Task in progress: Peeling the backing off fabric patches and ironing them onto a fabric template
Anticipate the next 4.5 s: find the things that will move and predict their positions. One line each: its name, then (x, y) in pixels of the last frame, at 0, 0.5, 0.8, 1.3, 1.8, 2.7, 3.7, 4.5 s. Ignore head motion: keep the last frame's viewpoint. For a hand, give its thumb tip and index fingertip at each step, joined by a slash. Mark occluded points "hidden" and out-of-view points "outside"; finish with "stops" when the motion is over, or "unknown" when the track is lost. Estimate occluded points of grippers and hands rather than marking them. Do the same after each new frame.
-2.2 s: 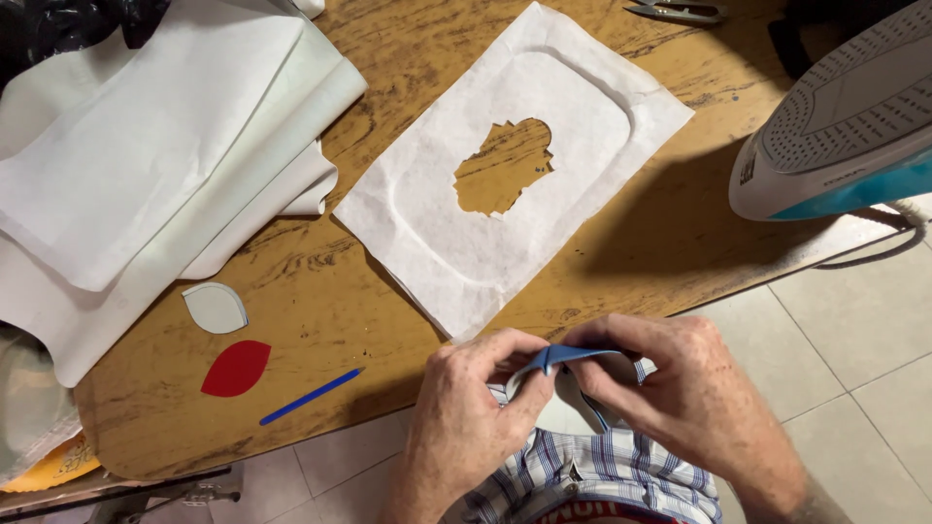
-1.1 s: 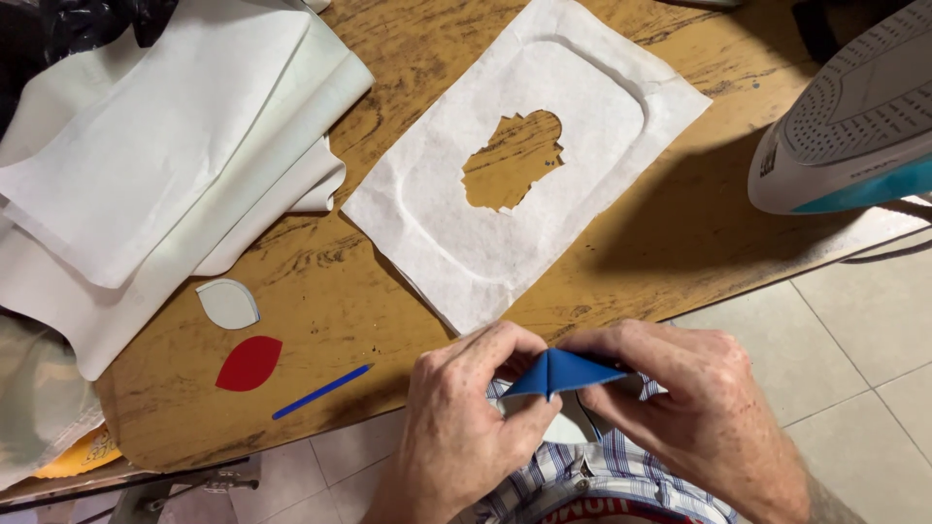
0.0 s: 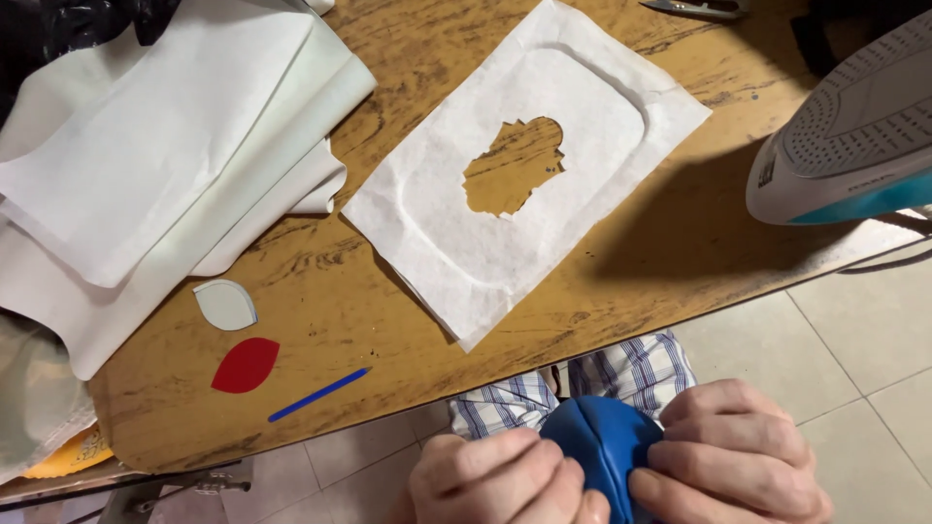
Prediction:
blue and white leaf-shaped fabric patch: (601, 448) (596, 465) (598, 470) (600, 464) (584, 410) (558, 388) (549, 393) (539, 389)
left hand: (590, 491)/(594, 481) (591, 516)/(585, 490) (582, 513)/(589, 492) (585, 462)/(587, 463) (560, 411)/(576, 418) (508, 388)/(524, 356) (528, 401)/(519, 379) (546, 405)/(513, 361)
right hand: (641, 483)/(633, 476) (623, 492)/(627, 493) (621, 494)/(639, 488) (649, 502)/(627, 466) (589, 391)/(594, 413) (605, 401)/(635, 374) (616, 410)/(609, 427) (582, 378)/(576, 378)

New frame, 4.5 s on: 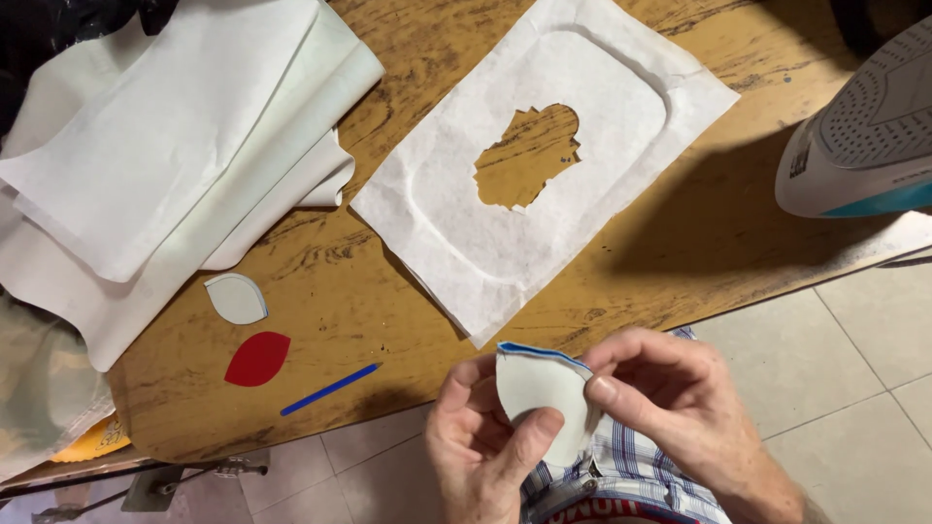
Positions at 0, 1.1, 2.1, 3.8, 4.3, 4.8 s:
blue and white leaf-shaped fabric patch: (546, 396) (556, 425) (582, 405) (627, 470) (614, 466) (626, 483)
left hand: (554, 414)/(519, 365) (569, 429)/(557, 399) (531, 428)/(539, 374) (540, 465)/(590, 475) unknown
right hand: (591, 386)/(585, 385) (595, 392)/(589, 397) (597, 432)/(578, 358) outside/(649, 494) (669, 493)/(628, 473) outside/(632, 496)

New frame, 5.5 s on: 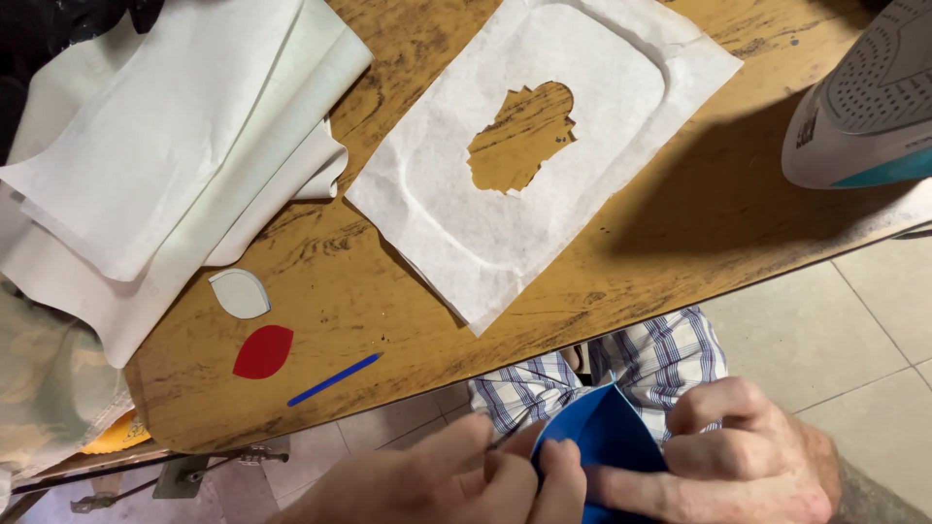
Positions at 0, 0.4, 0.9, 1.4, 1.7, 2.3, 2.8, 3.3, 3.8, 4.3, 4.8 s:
blue and white leaf-shaped fabric patch: (601, 444) (604, 471) (605, 455) (613, 484) (599, 466) (602, 475) (600, 473) (602, 458) (558, 382) (551, 373) (550, 365)
left hand: (534, 448)/(567, 453) (496, 475)/(552, 449) (518, 462)/(564, 447) (498, 465)/(564, 472) (504, 478)/(554, 481) (505, 479)/(560, 477) (487, 482)/(556, 489) outside/(588, 505) (572, 414)/(560, 415) (555, 402)/(547, 410) (566, 397)/(569, 385)
right hand: outside/(641, 499) (682, 508)/(667, 488) (644, 478)/(605, 481) (658, 512)/(662, 493) (635, 498)/(605, 498) (633, 494)/(625, 497) (659, 509)/(609, 495) (668, 523)/(617, 506) (594, 406)/(627, 397) (578, 427)/(579, 411) (576, 392)/(584, 403)

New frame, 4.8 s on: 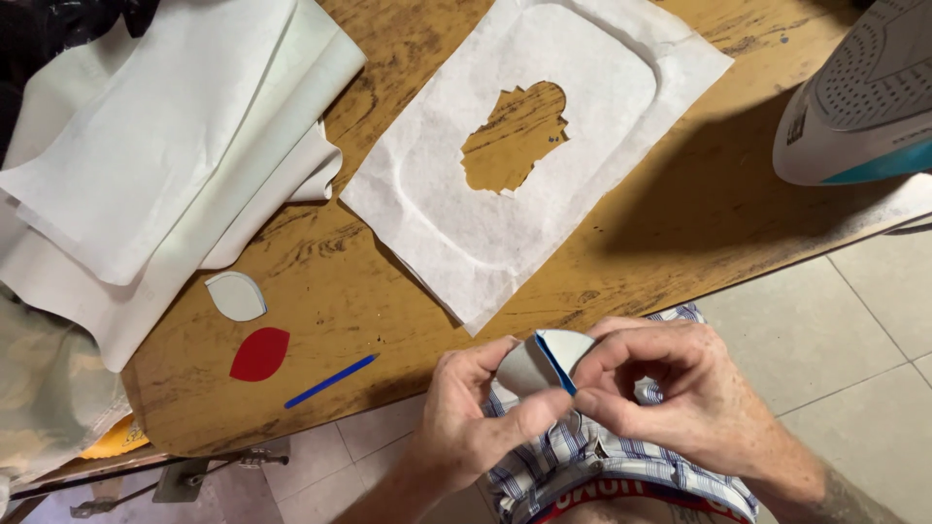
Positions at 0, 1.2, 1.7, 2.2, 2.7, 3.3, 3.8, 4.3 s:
blue and white leaf-shaped fabric patch: (548, 367) (563, 332) (582, 333) (588, 330) (604, 341) (599, 333) (585, 339) (581, 351)
left hand: (564, 399)/(567, 387) (574, 364)/(573, 363) (587, 368)/(588, 360) (601, 373)/(595, 363) (622, 385)/(611, 387) (611, 372)/(615, 349) (598, 367)/(591, 360) (601, 385)/(602, 377)
right hand: (574, 394)/(582, 405) (597, 376)/(608, 359) (596, 366)/(634, 350) (603, 356)/(666, 342) (627, 367)/(666, 345) (615, 357)/(682, 346) (613, 352)/(629, 343) (611, 379)/(638, 361)

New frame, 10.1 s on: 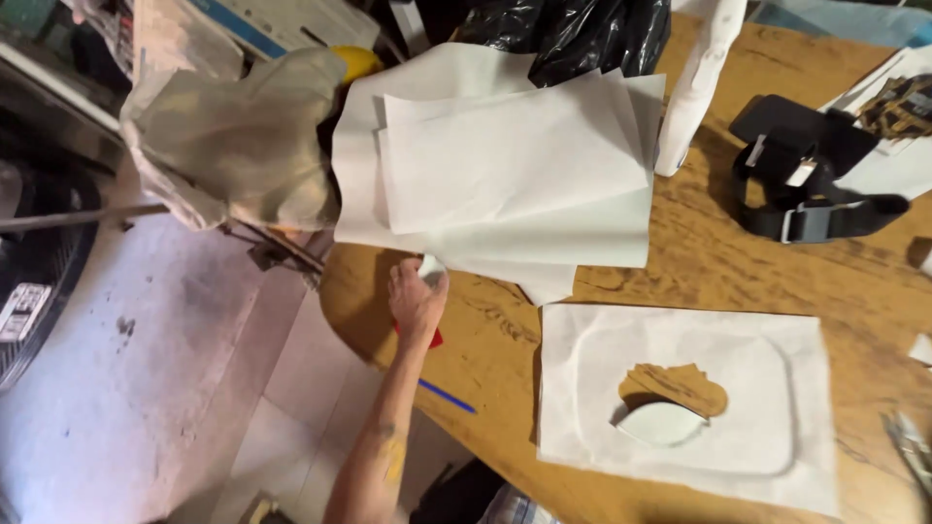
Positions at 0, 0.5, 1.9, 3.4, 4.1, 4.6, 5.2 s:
blue and white leaf-shaped fabric patch: (431, 269) (469, 471) outside outside outside outside outside
left hand: (443, 283)/(420, 274) (469, 433)/(457, 412) outside outside outside outside outside

